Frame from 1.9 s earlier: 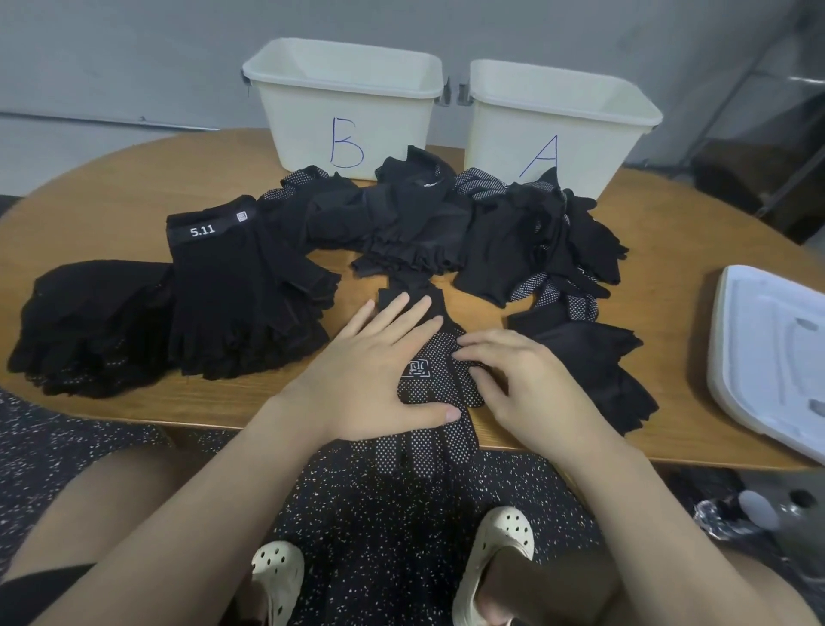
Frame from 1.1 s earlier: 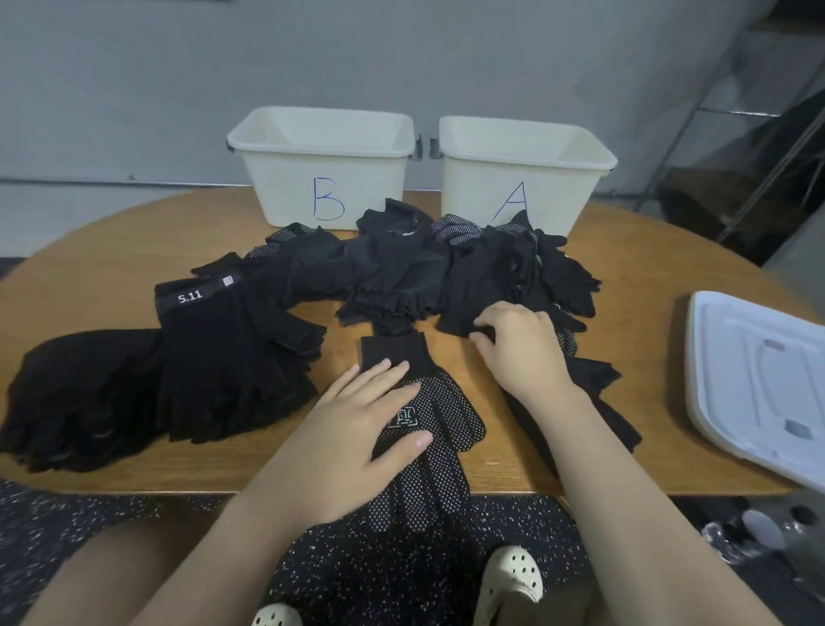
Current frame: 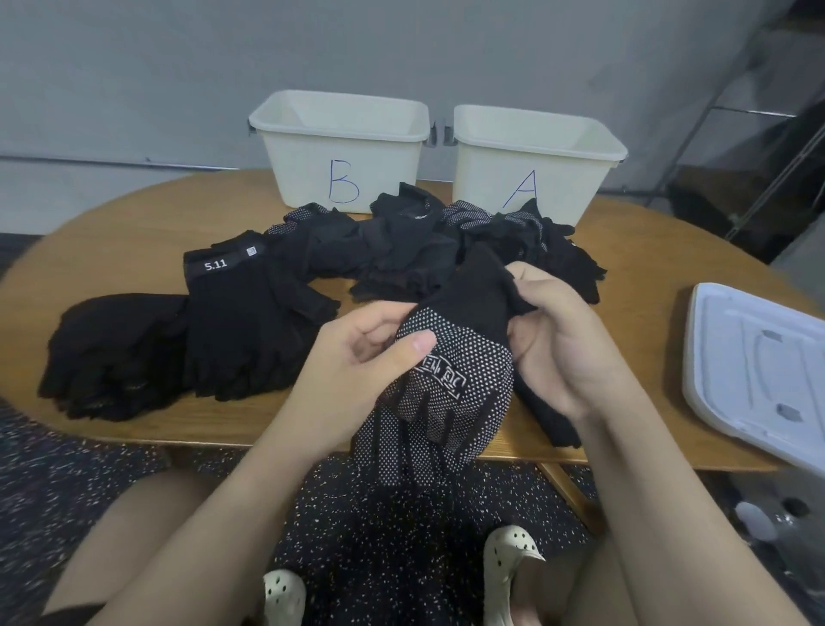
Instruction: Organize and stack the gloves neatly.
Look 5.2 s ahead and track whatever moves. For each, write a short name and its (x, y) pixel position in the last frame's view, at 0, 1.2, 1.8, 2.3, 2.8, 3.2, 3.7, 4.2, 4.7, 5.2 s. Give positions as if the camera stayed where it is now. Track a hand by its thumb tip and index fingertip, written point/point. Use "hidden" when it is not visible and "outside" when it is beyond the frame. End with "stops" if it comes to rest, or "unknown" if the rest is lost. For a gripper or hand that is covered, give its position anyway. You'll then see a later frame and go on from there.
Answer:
black glove with white grip dots and logo: (454, 361) (398, 385) (402, 393) (414, 402) (429, 398) stops
black glove with dotted palm and plain back: (552, 320) (552, 320) (552, 320) (552, 320) (552, 320) (552, 320) (552, 320) (552, 311) (562, 306) (556, 288)
left hand: (438, 339)/(437, 321) (363, 357)/(359, 360) (345, 382)/(348, 368) (415, 391)/(410, 329) (433, 399)/(416, 318) (435, 400)/(434, 337) (456, 421)/(456, 339) (459, 420)/(459, 341) (460, 419)/(460, 341) (459, 377)/(451, 329)
right hand: (494, 286)/(490, 300) (403, 310)/(435, 334) (398, 327)/(421, 332) (417, 357)/(419, 337) (428, 377)/(422, 335) (486, 335)/(487, 322) (544, 321)/(563, 306) (564, 320)/(566, 320) (583, 295)/(577, 297) (562, 264)/(558, 259)

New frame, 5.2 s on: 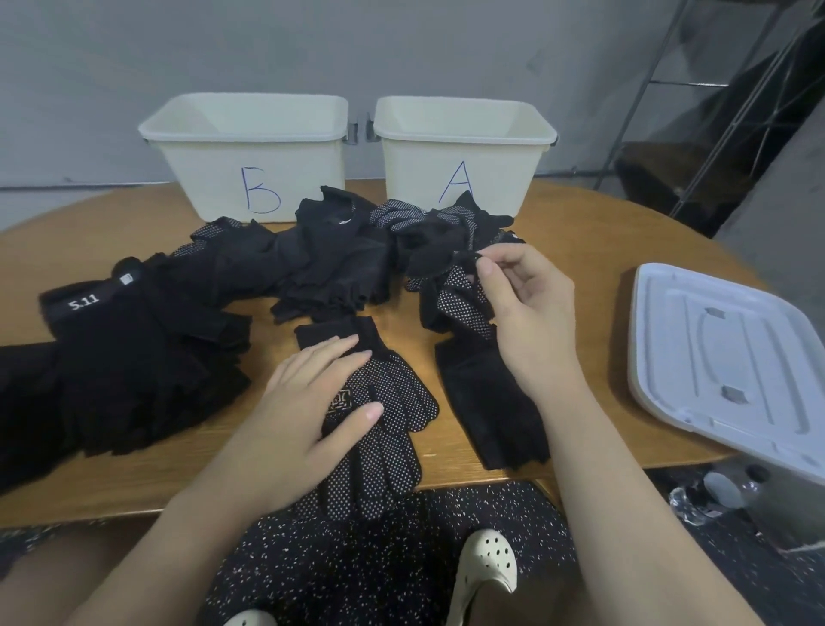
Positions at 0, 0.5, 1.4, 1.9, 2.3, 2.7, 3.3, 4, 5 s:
black glove with dotted palm and plain back: (459, 299) (350, 334) (314, 337) (284, 310) (297, 314) (281, 325) (311, 405) (199, 424) (272, 461)
black glove with dotted palm and plain back: (445, 278) (381, 336) (354, 355) (345, 353) (345, 367) (444, 280) (437, 303) stops
left hand: (376, 405)/(374, 346) (337, 359)/(316, 300) (314, 335)/(309, 310) (292, 316)/(285, 328) (297, 313)/(279, 336) (269, 305)/(270, 308) (314, 369)/(331, 362) (188, 351)/(209, 359) (264, 381)/(250, 424)
right hand: (482, 265)/(476, 260) (397, 289)/(390, 284) (376, 370)/(373, 359) (361, 350)/(369, 359) (325, 384)/(331, 360) (434, 290)/(429, 284) (330, 348)/(309, 306) (223, 500)/(208, 382) (344, 445)/(335, 468)

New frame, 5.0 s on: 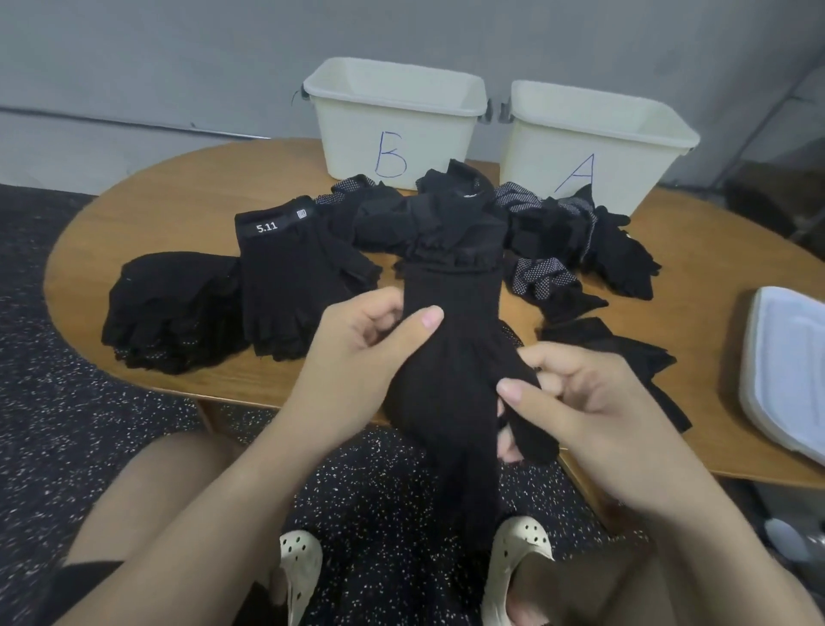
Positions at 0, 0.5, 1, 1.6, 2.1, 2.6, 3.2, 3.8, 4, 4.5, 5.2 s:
black glove with dotted palm and plain back: (451, 381) (463, 368) (457, 367) (448, 371) (456, 368) (473, 380) stops
left hand: (435, 317)/(435, 347) (445, 319)/(450, 333) (429, 309)/(423, 324) (426, 302)/(420, 301) (420, 306)/(414, 300) (471, 358)/(482, 318) (462, 357)/(482, 315) (463, 363)/(482, 317) (461, 362)/(483, 317) (453, 355)/(481, 318) (399, 357)/(437, 328)
right hand: (508, 382)/(496, 400) (500, 335)/(493, 341) (488, 324)/(489, 328) (472, 318)/(479, 319) (484, 319)/(485, 323) (532, 358)/(510, 344) (510, 387)/(506, 375) (507, 434)/(493, 402) (510, 436)/(495, 414) (494, 450)/(485, 427) (455, 468)/(462, 443)

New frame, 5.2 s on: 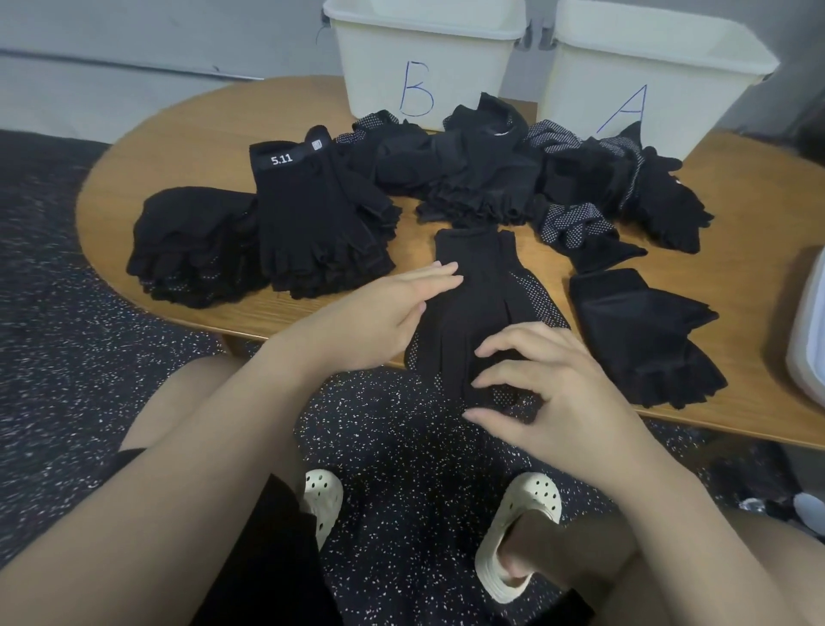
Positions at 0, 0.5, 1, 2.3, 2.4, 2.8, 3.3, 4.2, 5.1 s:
black glove with white grip dots and logo: (535, 299) (535, 299) (535, 299) (525, 352) (527, 352) (529, 345) (527, 348) (537, 307) (525, 360)
black glove with dotted palm and plain back: (474, 310) (468, 301) (472, 294) (476, 310) (477, 312) (474, 308) (477, 303) (471, 294) (491, 339)
left hand: (417, 301)/(457, 273) (430, 357)/(428, 353) (412, 336)/(420, 328) (457, 261)/(456, 246) (457, 262)/(458, 246) (460, 254)/(460, 235) (479, 241)/(479, 232) (465, 232)/(471, 225) (459, 369)/(477, 330)
right hand: (468, 410)/(476, 388) (478, 349)/(476, 356) (473, 346)/(470, 351) (494, 250)/(501, 239) (488, 249)/(494, 239) (489, 250)/(492, 247) (492, 255)/(506, 224) (450, 393)/(416, 356) (548, 332)/(526, 336)

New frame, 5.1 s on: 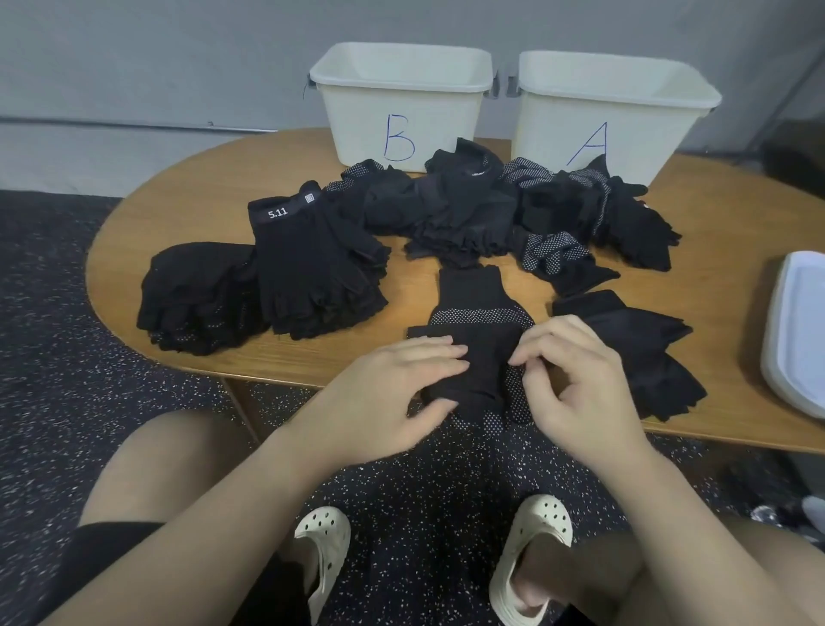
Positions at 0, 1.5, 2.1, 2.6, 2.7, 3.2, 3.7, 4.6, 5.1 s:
black glove with white grip dots and logo: (513, 385) (464, 367) (444, 336) (194, 282) (179, 274) (179, 277) (170, 279) hidden hidden
black glove with dotted palm and plain back: (480, 367) (464, 364) (444, 333) (197, 277) (176, 270) (178, 269) (169, 268) (194, 275) (194, 275)
left hand: (453, 397)/(467, 358) (447, 354)/(445, 339) (428, 320)/(430, 303) (173, 279)/(190, 265) (145, 265)/(163, 256) (149, 251)/(156, 262) (131, 256)/(130, 256) (128, 235)/(140, 207) (482, 221)/(482, 184)
right hand: (533, 357)/(513, 361) (474, 348)/(474, 316) (469, 306)/(472, 315) (227, 283)/(226, 255) (203, 272)/(205, 254) (199, 250)/(211, 261) (188, 222)/(209, 212) (203, 209)/(225, 183) (550, 287)/(560, 256)

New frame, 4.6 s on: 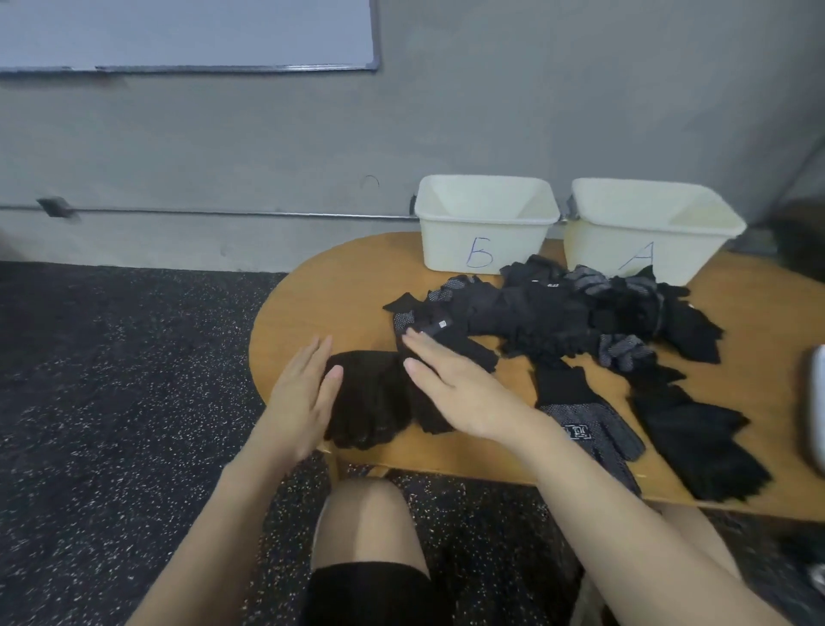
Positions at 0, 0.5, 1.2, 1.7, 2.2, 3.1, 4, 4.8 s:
black glove with dotted palm and plain back: (634, 359) (634, 359) (639, 351) (663, 294) (596, 335) (631, 405) (589, 435) (574, 433)
left hand: (337, 369)/(327, 339) (598, 359)/(587, 324) (626, 350)/(629, 337) (650, 271)/(654, 269) (542, 303)/(553, 322) (625, 371)/(604, 369) (567, 384)/(547, 399) (545, 385)/(543, 394)
right hand: (409, 359)/(405, 329) (642, 397)/(642, 368) (645, 359)/(646, 345) (668, 299)/(667, 294) (636, 327)/(627, 327) (657, 365)/(643, 372) (610, 401)/(609, 416) (594, 404)/(594, 402)

